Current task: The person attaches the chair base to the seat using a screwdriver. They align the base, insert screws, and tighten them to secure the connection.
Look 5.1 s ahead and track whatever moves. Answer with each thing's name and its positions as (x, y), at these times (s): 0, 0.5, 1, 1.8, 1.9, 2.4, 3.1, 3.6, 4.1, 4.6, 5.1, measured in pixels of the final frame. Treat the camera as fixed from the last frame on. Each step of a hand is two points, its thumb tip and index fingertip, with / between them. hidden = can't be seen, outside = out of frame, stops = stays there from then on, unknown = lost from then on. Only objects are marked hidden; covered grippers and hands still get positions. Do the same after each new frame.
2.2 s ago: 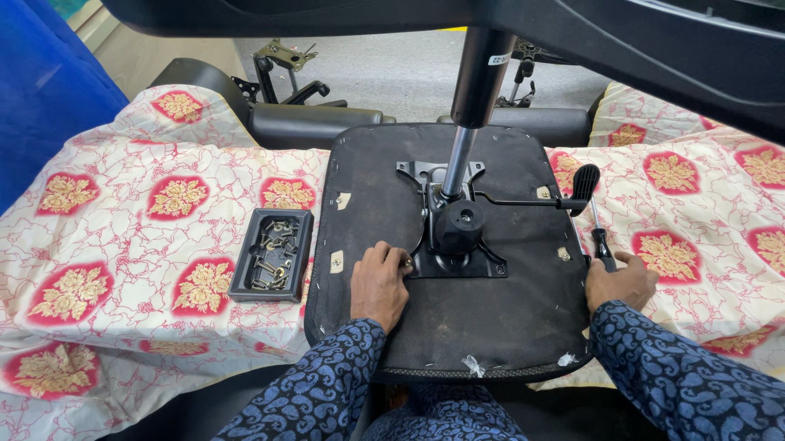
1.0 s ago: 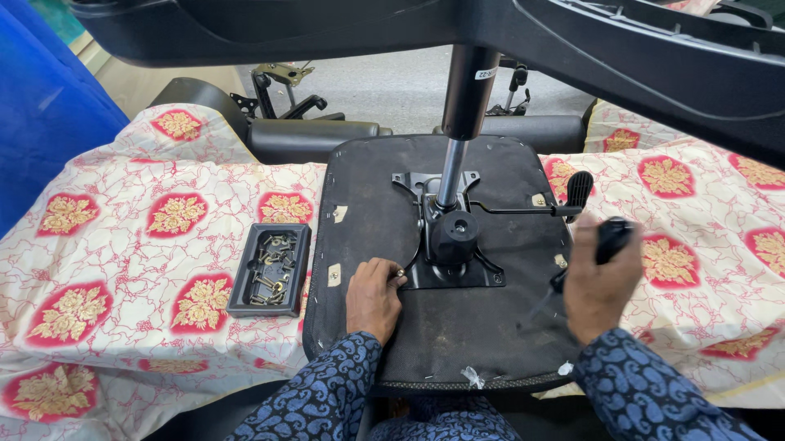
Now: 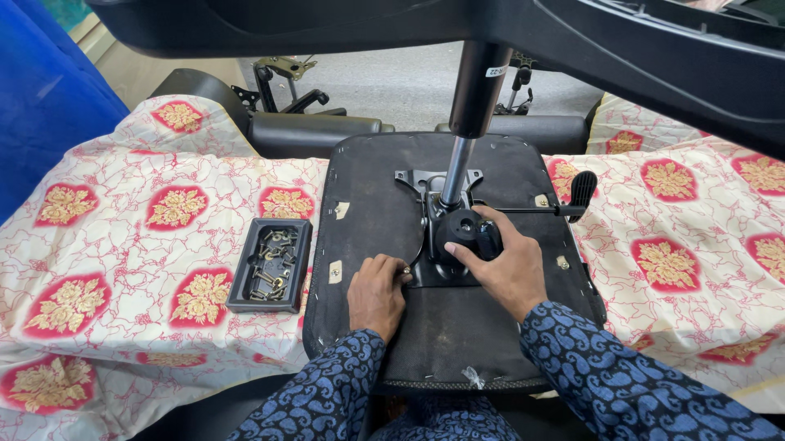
black-handled screwdriver: (487, 244) (473, 229) (442, 223) (425, 220) (425, 222) (423, 223) (425, 221) (420, 226) stops
left hand: (407, 273)/(403, 270) (410, 273)/(406, 271) (411, 273)/(405, 270) (413, 274)/(403, 270) (414, 273)/(404, 269) (414, 273)/(405, 269) (413, 273)/(406, 269) (418, 276)/(403, 273) stops
right hand: (452, 246)/(475, 209) (451, 195)/(483, 174) (423, 191)/(457, 170) (419, 201)/(426, 167) (414, 207)/(423, 171) (414, 209)/(421, 173) (427, 200)/(425, 165) (414, 202)/(412, 167) (418, 206)/(414, 173) (418, 213)/(409, 185) (410, 211)/(409, 184)

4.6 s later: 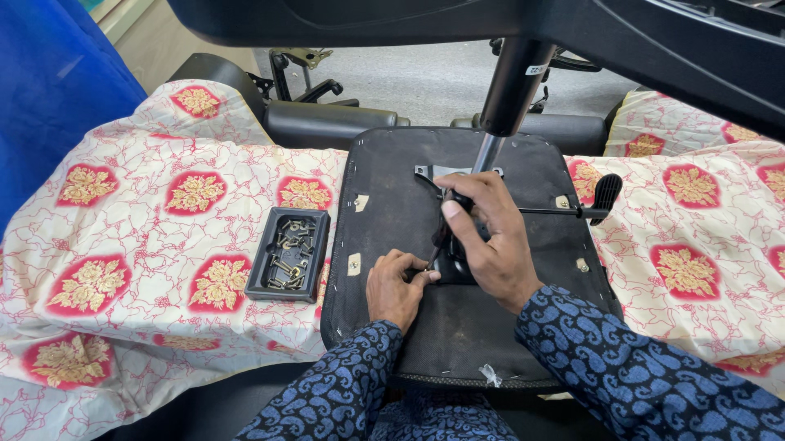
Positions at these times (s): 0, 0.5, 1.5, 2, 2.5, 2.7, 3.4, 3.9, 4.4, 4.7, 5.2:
right hand: (446, 211)/(439, 182) (438, 208)/(439, 181) (447, 210)/(448, 172) (442, 205)/(443, 172) (433, 203)/(435, 172) (443, 203)/(441, 163) (439, 207)/(442, 175) (436, 212)/(437, 179) (441, 203)/(438, 170) stops

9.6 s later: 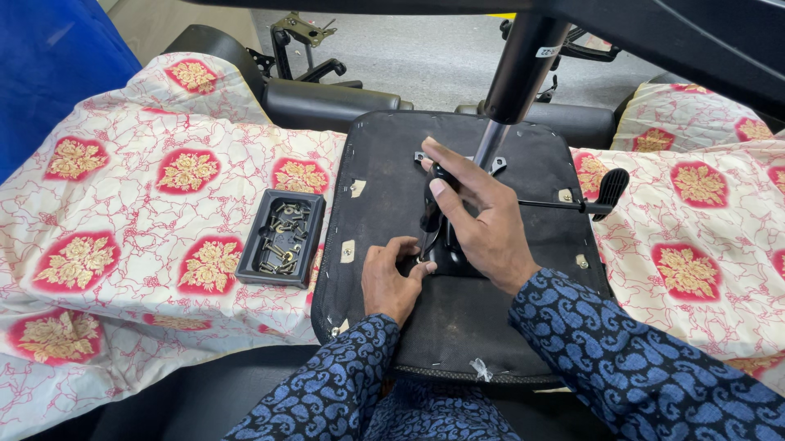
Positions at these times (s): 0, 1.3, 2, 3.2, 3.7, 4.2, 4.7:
right hand: (435, 190)/(425, 152) (440, 185)/(431, 161) (439, 178)/(435, 163) (434, 179)/(426, 164) (434, 186)/(430, 160) (443, 185)/(431, 151) (452, 186)/(438, 152)

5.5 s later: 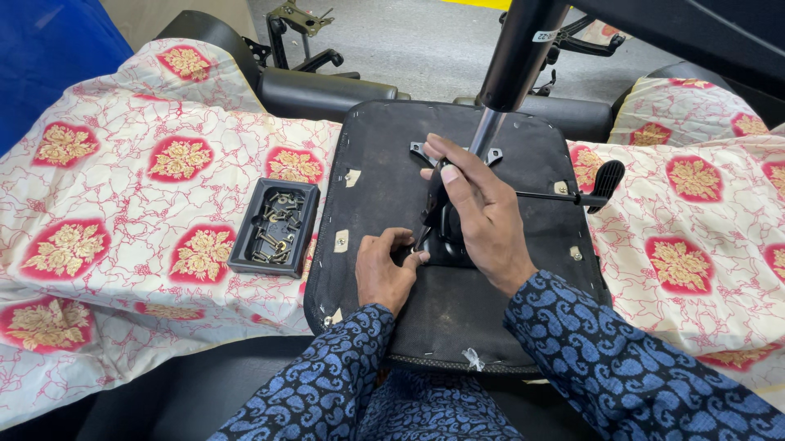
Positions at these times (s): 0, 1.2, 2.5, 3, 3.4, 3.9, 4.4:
left hand: (425, 258)/(408, 237) (425, 270)/(399, 233) (409, 281)/(400, 249) (408, 280)/(382, 233) stops
right hand: (446, 175)/(431, 146) (441, 180)/(431, 146) (440, 186)/(436, 162) (444, 185)/(439, 155) (455, 183)/(439, 150) (437, 178)/(425, 149) (423, 185)/(424, 165)

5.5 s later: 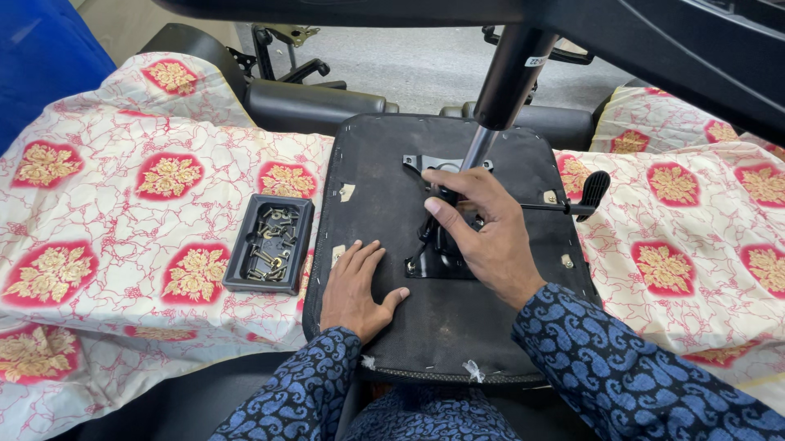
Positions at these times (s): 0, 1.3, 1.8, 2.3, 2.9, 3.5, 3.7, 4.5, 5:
left hand: (404, 294)/(379, 250) (397, 295)/(377, 252) (398, 294)/(378, 251) (399, 294)/(378, 252) (400, 295)/(380, 254) (401, 294)/(396, 264) (401, 296)/(397, 264) (404, 298)/(384, 258) (404, 297)/(386, 257)
right hand: (431, 208)/(428, 177) (438, 180)/(431, 159) (437, 181)/(430, 164) (423, 187)/(422, 169) (431, 191)/(428, 173) (437, 189)/(429, 165) (434, 188)/(427, 155) (423, 200)/(422, 176) (430, 193)/(429, 159)

